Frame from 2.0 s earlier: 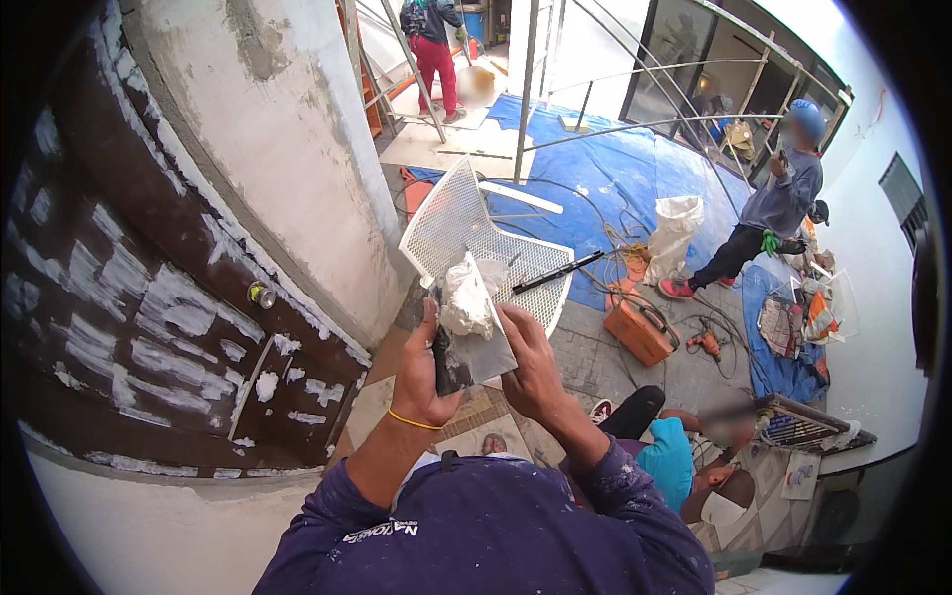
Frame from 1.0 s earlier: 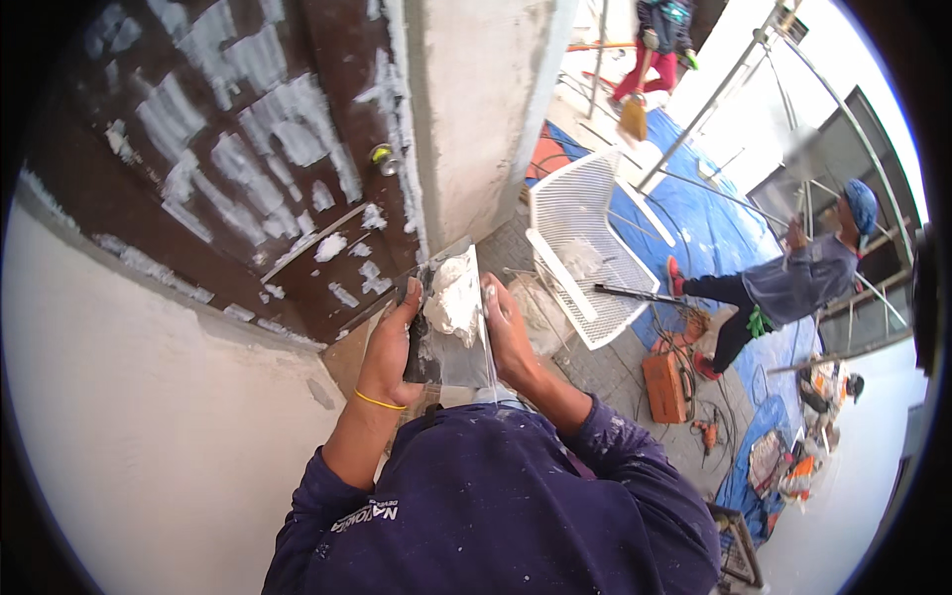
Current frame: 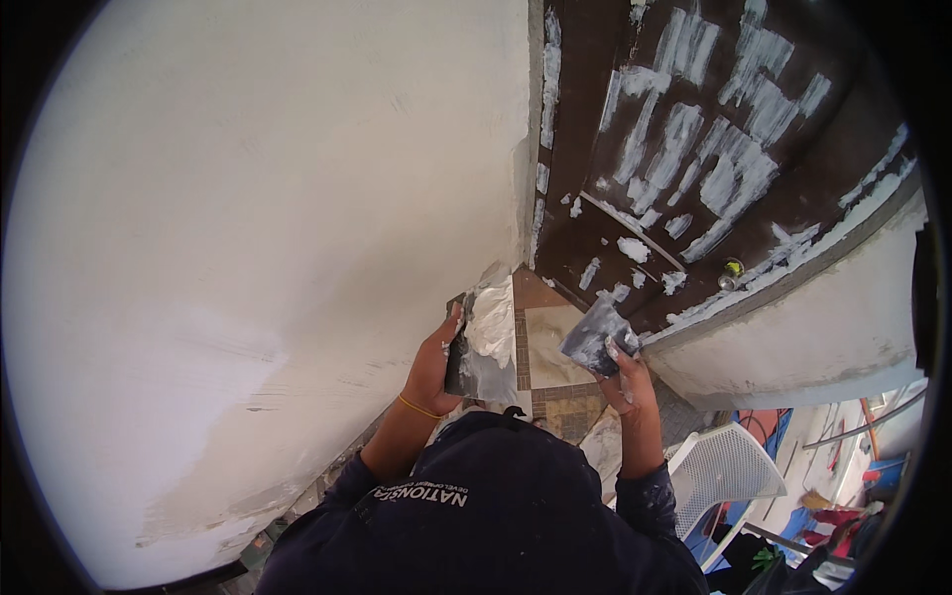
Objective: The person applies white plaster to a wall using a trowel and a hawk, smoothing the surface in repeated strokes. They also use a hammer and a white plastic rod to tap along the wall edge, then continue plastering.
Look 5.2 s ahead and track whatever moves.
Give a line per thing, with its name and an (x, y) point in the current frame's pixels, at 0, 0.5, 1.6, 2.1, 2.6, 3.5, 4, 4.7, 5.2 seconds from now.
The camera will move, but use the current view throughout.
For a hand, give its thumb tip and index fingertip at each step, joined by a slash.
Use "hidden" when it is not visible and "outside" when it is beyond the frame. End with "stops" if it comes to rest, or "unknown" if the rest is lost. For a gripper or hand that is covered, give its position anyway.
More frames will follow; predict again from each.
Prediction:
large steel plastering blade (hawk): (483, 342) (435, 329) (405, 261) (425, 354) (420, 366) (431, 357) (427, 362) (499, 239) (500, 216)
small steel plastering scraper: (599, 338) (560, 320) (546, 201) (527, 163) (526, 157) (523, 174) (518, 172) (531, 228) (555, 213)
left hand: (459, 309)/(488, 306) (406, 298)/(436, 300) (372, 244)/(376, 243) (403, 335)/(407, 343) (397, 347)/(404, 353) (417, 341)/(414, 346) (412, 345)/(410, 353) (485, 225)/(499, 229) (485, 199)/(491, 205)
right hand: (613, 347)/(611, 324) (577, 332)/(569, 305) (541, 210)/(536, 188) (526, 171)/(531, 153) (520, 166)/(529, 148) (517, 182)/(527, 164) (510, 183)/(521, 165) (534, 259)/(520, 229) (559, 236)/(539, 224)

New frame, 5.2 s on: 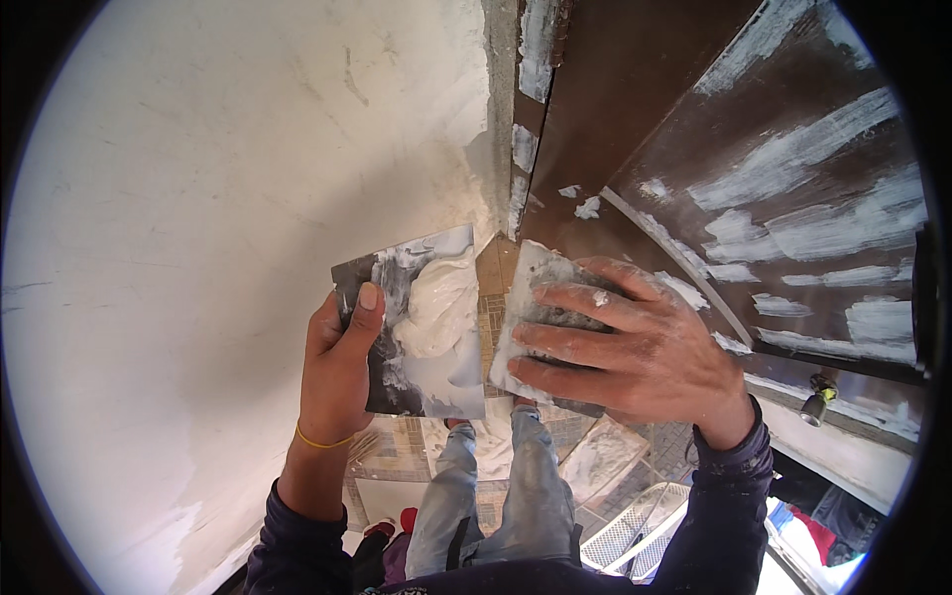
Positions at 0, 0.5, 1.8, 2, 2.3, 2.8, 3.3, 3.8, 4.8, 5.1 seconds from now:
large steel plastering blade (hawk): (416, 323) (379, 385) (381, 432) (385, 437) (386, 433) (446, 330) (465, 317) (437, 322) (452, 331) (452, 333)
small steel plastering scraper: (553, 324) (507, 218) (490, 188) (488, 173) (461, 187) (476, 349) (514, 303) (494, 313) (499, 169) (493, 162)
left hand: (374, 289)/(396, 284) (332, 369)/(346, 356) (352, 417)/(362, 406) (357, 421)/(367, 410) (359, 416)/(371, 406) (425, 326)/(450, 321) (440, 304)/(460, 304) (416, 310)/(421, 299) (430, 325)/(435, 319) (432, 325)/(437, 319)
right hand: (559, 391)/(509, 376) (505, 231)/(494, 191) (484, 200)/(493, 170) (484, 185)/(496, 157) (456, 207)/(470, 175) (483, 380)/(454, 363) (520, 310)/(502, 296) (505, 331)/(486, 325) (499, 186)/(504, 163) (491, 174)/(500, 152)

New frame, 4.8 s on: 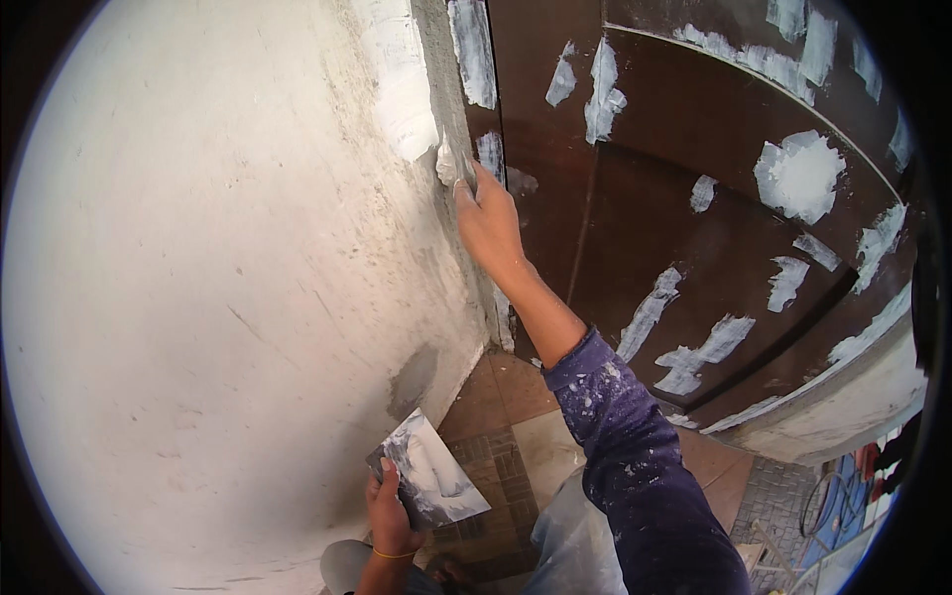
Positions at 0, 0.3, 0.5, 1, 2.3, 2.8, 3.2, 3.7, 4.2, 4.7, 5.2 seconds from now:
large steel plastering blade (hawk): (427, 473) (429, 477) (427, 476) (414, 422) (375, 484) (382, 493) (415, 447) (425, 434) (459, 442) (410, 446) (298, 444)
small steel plastering scraper: (458, 164) (449, 160) (432, 160) (454, 446) (466, 216) (432, 214) (455, 418) (504, 366) (525, 440) (532, 411) (470, 386)
left hand: (385, 462)/(397, 454) (391, 464)/(402, 456) (387, 461)/(402, 454) (385, 414)/(420, 402) (323, 494)/(333, 480) (335, 498)/(346, 489) (377, 435)/(408, 424) (376, 411)/(400, 405) (394, 412)/(432, 405) (353, 431)/(379, 418) (247, 467)/(258, 442)
right hand: (463, 186)/(466, 161) (448, 175)/(457, 148) (422, 196)/(438, 158) (487, 449)/(435, 477) (467, 232)/(468, 207) (425, 251)/(441, 211) (467, 436)/(420, 447) (549, 392)/(473, 391) (540, 494)/(497, 494) (548, 440)/(490, 442) (501, 396)/(455, 375)

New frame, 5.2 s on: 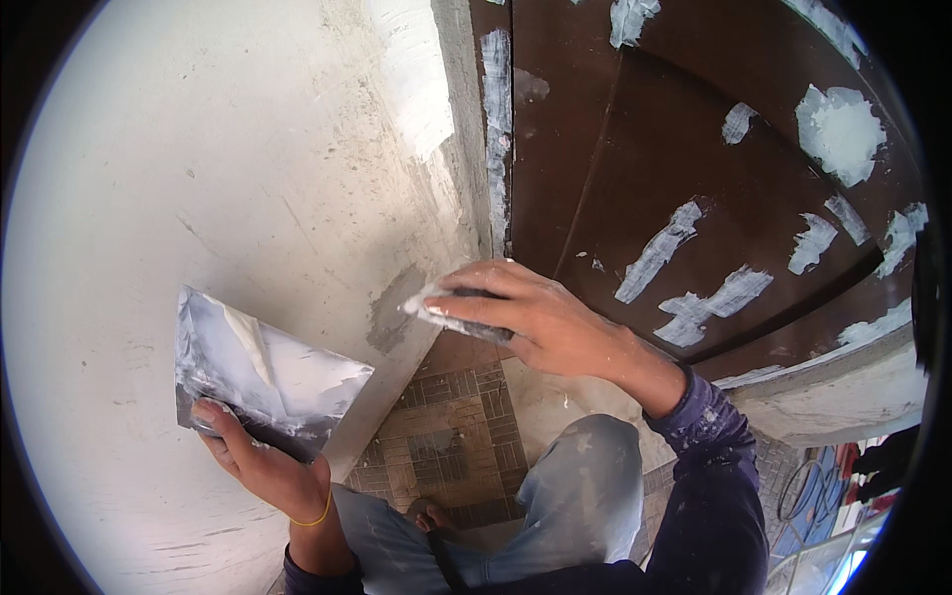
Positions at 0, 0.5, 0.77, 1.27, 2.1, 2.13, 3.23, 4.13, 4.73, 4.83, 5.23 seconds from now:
large steel plastering blade (hawk): (260, 376) (339, 416) (347, 417) (391, 405) (280, 340) (293, 353) (356, 413) (365, 437) (366, 460) (366, 460) (370, 450)
small steel plastering scraper: (458, 309) (464, 159) (451, 161) (438, 362) (480, 245) (482, 233) (412, 244) (503, 364) (479, 290) (478, 287) (494, 296)
left hand: (203, 406)/(219, 377) (284, 420)/(295, 404) (293, 420)/(304, 405) (351, 366)/(383, 356) (217, 364)/(229, 341) (231, 374)/(245, 354) (313, 409)/(324, 396) (311, 405)/(334, 390) (324, 433)/(339, 430) (324, 432)/(339, 430) (331, 418)/(348, 419)
right hand: (494, 324)/(442, 295) (463, 177)/(470, 150) (440, 185)/(457, 150) (454, 390)/(411, 393) (481, 283)/(463, 243) (482, 257)/(470, 220) (413, 273)/(412, 227) (504, 363)/(495, 350) (478, 285)/(481, 278) (475, 282)/(480, 275) (491, 296)/(493, 285)

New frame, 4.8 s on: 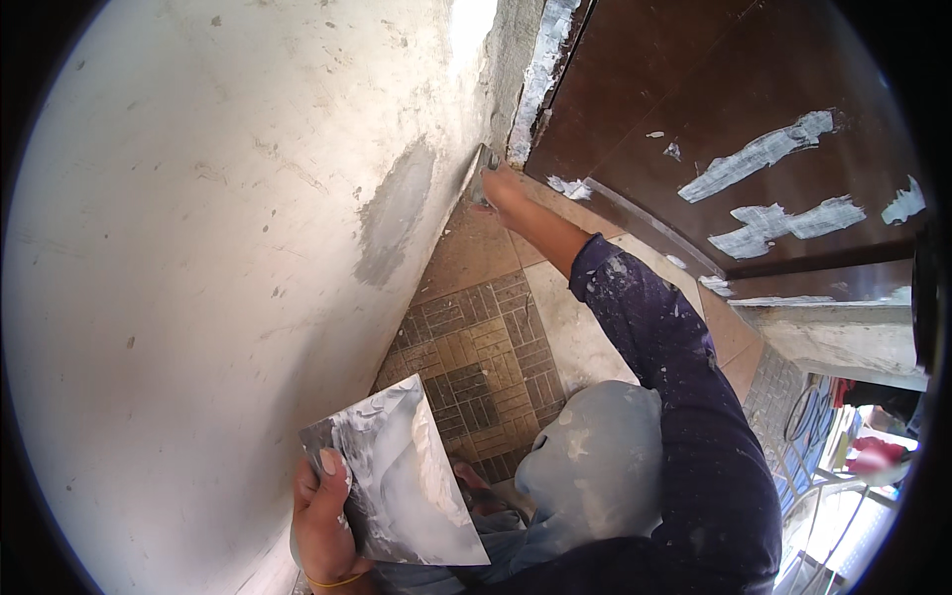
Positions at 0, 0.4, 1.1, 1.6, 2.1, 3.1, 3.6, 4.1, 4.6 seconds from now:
large steel plastering blade (hawk): (396, 476) (400, 462) (413, 450) (385, 482) (382, 477) (371, 493) (363, 495) (359, 497) (357, 504)
small steel plastering scraper: (482, 176) (509, 186) (489, 153) (475, 123) (462, 194) (469, 106) (459, 115) (462, 127) (447, 139)
left hand: (320, 455)/(339, 432) (325, 432)/(350, 416) (333, 436)/(353, 398) (305, 464)/(325, 429) (307, 454)/(329, 421) (299, 466)/(316, 434) (297, 474)/(311, 440) (293, 476)/(308, 443) (286, 481)/(305, 448)
right hand: (480, 170)/(482, 160) (508, 186)/(506, 172) (479, 163)/(488, 132) (471, 139)/(487, 112) (462, 207)/(471, 199) (450, 141)/(472, 114) (454, 157)/(469, 122) (461, 136)/(479, 110) (454, 146)/(470, 112)

